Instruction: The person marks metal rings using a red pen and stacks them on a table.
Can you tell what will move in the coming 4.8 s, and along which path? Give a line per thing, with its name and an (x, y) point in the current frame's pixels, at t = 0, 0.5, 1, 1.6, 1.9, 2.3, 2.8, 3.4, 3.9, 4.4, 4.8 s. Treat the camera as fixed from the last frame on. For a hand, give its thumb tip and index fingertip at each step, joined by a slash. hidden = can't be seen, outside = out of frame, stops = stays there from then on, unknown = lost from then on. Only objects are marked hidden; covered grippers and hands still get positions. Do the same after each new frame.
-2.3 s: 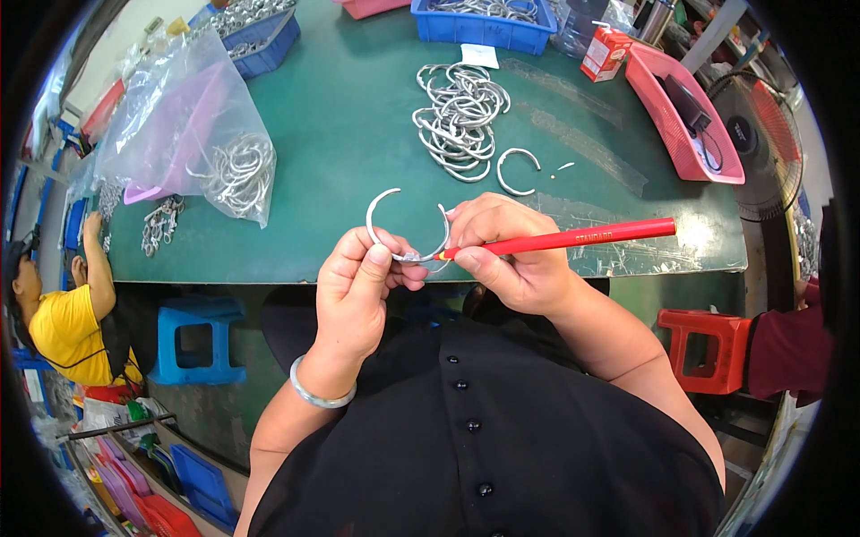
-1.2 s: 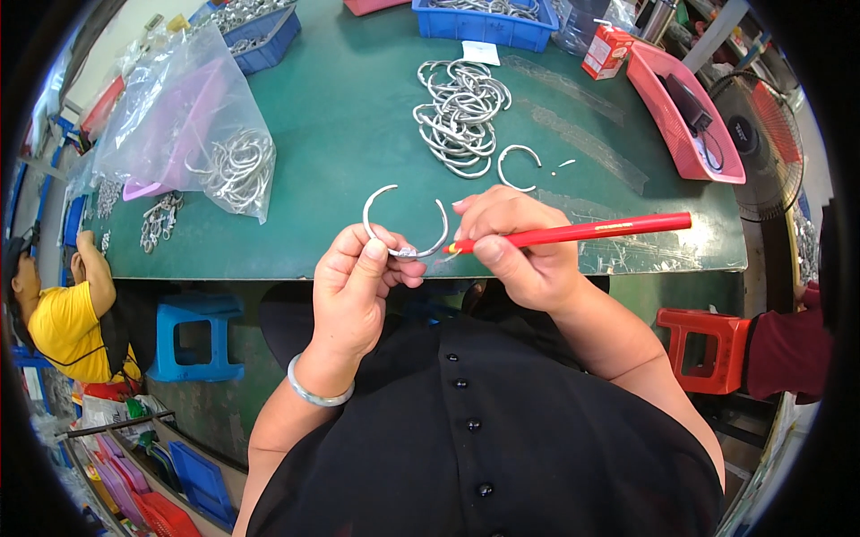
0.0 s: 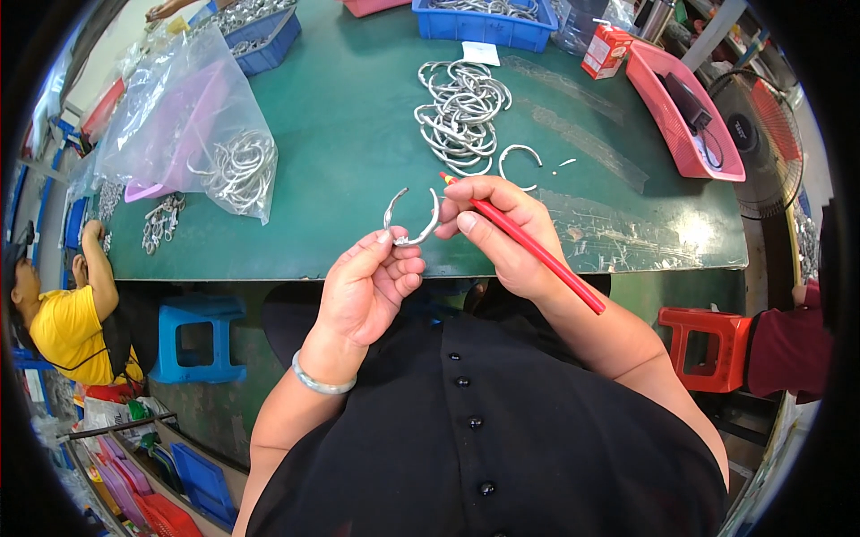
red marking pencil: (524, 242) (523, 253) (522, 249) (530, 203) outside (540, 127) (523, 166) (521, 197) (508, 215) (502, 235) (481, 255)
open silver metal ring: (411, 222) (411, 228) (410, 224) (432, 190) outside hidden hidden hidden hidden hidden hidden
open silver metal ring: (520, 168) (520, 168) (520, 168) (520, 168) (520, 168) (520, 168) (520, 168) (414, 191) (414, 197) (416, 212) (416, 222)
left hand: (378, 232)/(399, 235) (383, 237)/(402, 240) (378, 237)/(395, 237) (385, 215)/(402, 207) (384, 198)/(397, 187) (383, 207)/(396, 194) (394, 216)/(401, 198) (391, 207)/(400, 201) (382, 213)/(401, 216) (380, 222)/(407, 219) (394, 232)/(417, 230)
right hand: (463, 216)/(448, 191) (463, 229)/(448, 201) (464, 227)/(450, 200) (465, 178)/(465, 158) outside (522, 110)/(518, 100) (524, 157)/(517, 141) (464, 173)/(467, 170) (459, 190)/(460, 182) (453, 209)/(462, 194) (433, 237)/(444, 213)

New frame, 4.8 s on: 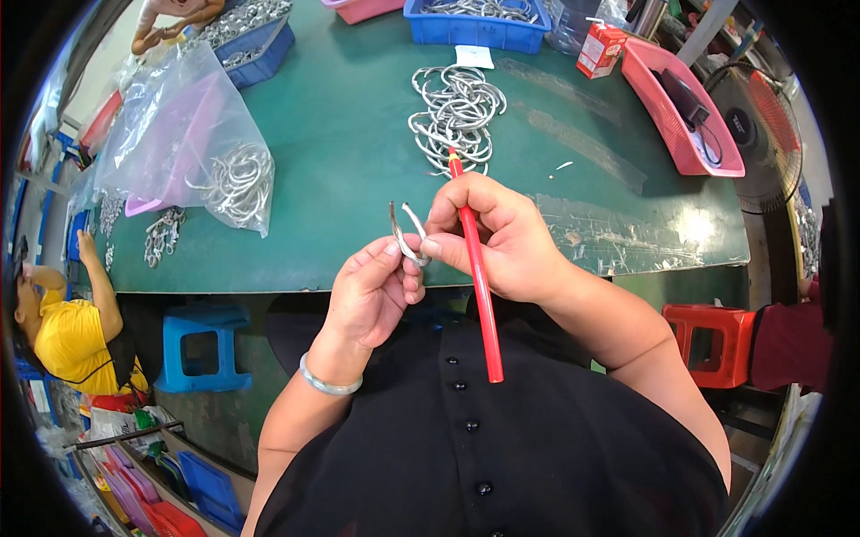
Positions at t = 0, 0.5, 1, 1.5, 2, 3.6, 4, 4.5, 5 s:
red marking pencil: (477, 266) (480, 268) (486, 98) (501, 97) (489, 110) (484, 131) (478, 123) (492, 187) (491, 246)
open silver metal ring: (410, 236) (416, 238) (454, 88) hidden hidden hidden hidden hidden hidden
open silver metal ring: hidden hidden hidden hidden hidden (454, 117) (448, 112) (426, 156) (429, 247)
left hand: (391, 243)/(414, 240) (402, 246)/(424, 248) (388, 235)/(415, 235) (392, 232)/(420, 230) (396, 239)/(421, 236) (402, 243)/(427, 238) (402, 243)/(426, 238) (378, 230)/(411, 231) (387, 240)/(408, 240)
right hand: (429, 249)/(439, 224) (430, 246)/(442, 223) (452, 74)/(460, 61) (482, 87)/(488, 77) (476, 97)/(485, 88) (468, 106)/(476, 102) (465, 102)/(471, 96) (467, 160)/(471, 155) (470, 239)/(466, 228)

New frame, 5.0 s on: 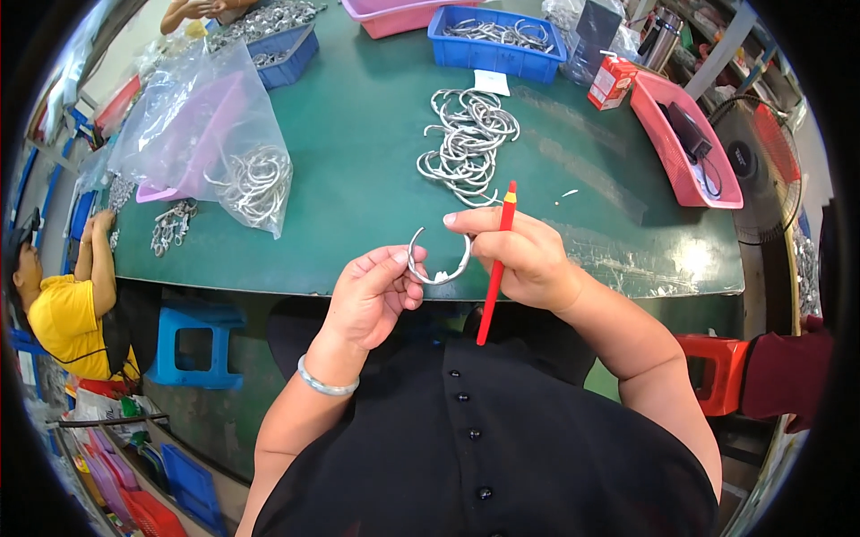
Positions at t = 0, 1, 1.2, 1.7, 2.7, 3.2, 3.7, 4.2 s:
red marking pencil: (499, 263) (478, 291) (471, 277) (464, 277) (508, 269) (514, 274) (493, 284) (496, 286)
open silver metal ring: (439, 260) (430, 276) (426, 270) (419, 273) (453, 266) (451, 259) (438, 258) (443, 262)
left hand: (399, 251)/(419, 253) (413, 259)/(433, 261) (416, 259)/(434, 261) (414, 260)/(430, 260) (421, 278)/(421, 261) (423, 272)/(423, 252) (416, 256)/(425, 241) (424, 261)/(437, 244)
right hand: (478, 256)/(477, 245) (459, 283)/(449, 275) (454, 278)/(441, 260) (447, 281)/(436, 258) (490, 249)/(490, 233) (486, 247)/(481, 235) (459, 254)/(454, 230) (455, 254)/(457, 231)

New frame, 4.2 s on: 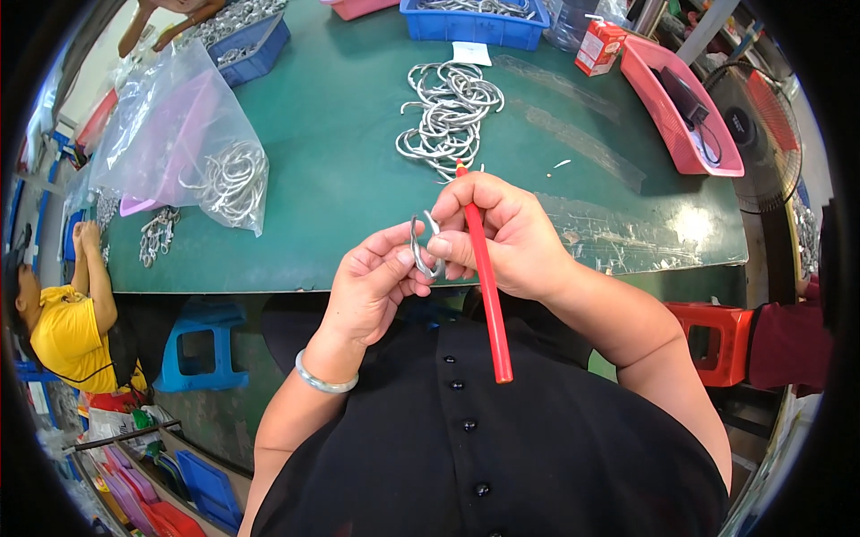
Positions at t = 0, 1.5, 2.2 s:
red marking pencil: (485, 273) (462, 286) (461, 285)
open silver metal ring: (427, 248) (404, 240) (426, 235)
right hand: (438, 240)/(438, 215) (429, 281)/(445, 259) (431, 275)/(448, 257)

